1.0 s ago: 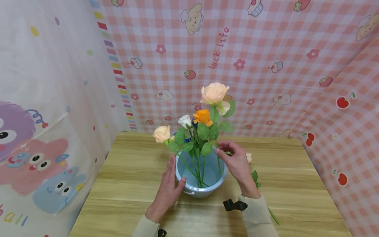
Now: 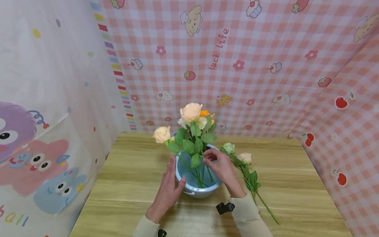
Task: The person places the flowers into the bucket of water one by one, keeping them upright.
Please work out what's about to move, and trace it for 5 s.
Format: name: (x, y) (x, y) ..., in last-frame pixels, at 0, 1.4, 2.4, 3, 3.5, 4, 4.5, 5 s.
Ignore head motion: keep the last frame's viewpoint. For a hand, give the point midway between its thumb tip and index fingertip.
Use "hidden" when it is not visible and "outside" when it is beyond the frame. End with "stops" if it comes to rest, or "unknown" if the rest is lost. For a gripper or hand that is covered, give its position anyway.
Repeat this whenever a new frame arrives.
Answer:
peach rose: (191, 113) (186, 121) (188, 128) stops
right hand: (202, 156) (196, 163) (199, 160) (218, 158) (238, 162) (251, 173) (254, 185) (254, 192)

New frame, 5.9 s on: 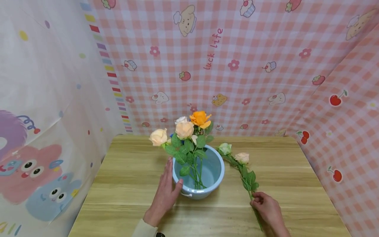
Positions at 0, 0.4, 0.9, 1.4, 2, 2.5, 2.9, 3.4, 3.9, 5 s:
peach rose: (242, 159) (241, 158) (243, 157) (244, 156) (245, 150) (249, 140) (254, 131) (257, 121) (258, 110) (236, 110)
right hand: (248, 195) (249, 196) (250, 195) (248, 194) (247, 189) (247, 181) (244, 174) (241, 167) (235, 158) (215, 156)

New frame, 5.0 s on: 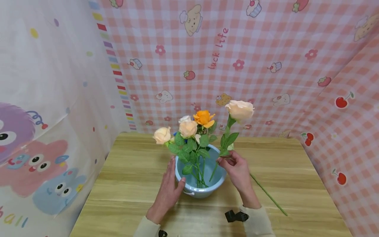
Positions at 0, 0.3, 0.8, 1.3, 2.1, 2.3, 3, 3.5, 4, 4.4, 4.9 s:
peach rose: (240, 110) (228, 114) (212, 116) (205, 117) (219, 133) (219, 133) (229, 135) stops
right hand: (218, 156) (213, 158) (208, 162) (207, 162) (207, 162) (208, 162) (222, 160) (237, 162) (249, 166) (252, 169) (254, 172)

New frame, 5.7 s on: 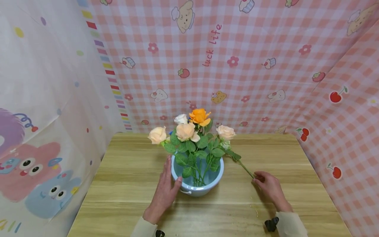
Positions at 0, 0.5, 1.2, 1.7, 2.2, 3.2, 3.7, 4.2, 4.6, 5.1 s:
pale green rose: (224, 144) (225, 145) (226, 144) (234, 135) (243, 127) (255, 111) (259, 102) (262, 95) (258, 87) (253, 78)
right hand: (250, 174) (249, 177) (251, 177) (256, 174) (259, 170) (260, 159) (258, 155) (252, 151) (245, 147) (233, 142)

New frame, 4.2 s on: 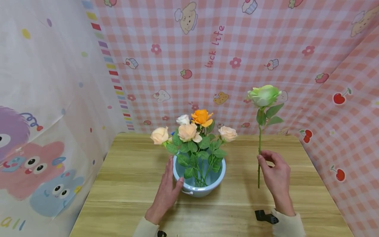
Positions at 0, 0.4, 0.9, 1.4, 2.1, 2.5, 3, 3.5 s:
pale green rose: (264, 95) (261, 88) (256, 79) (233, 77) (220, 90) (217, 100) (217, 104) (210, 108)
right hand: (255, 152) (247, 148) (235, 143) (222, 143) (208, 149) (208, 152) (207, 157) (204, 159)

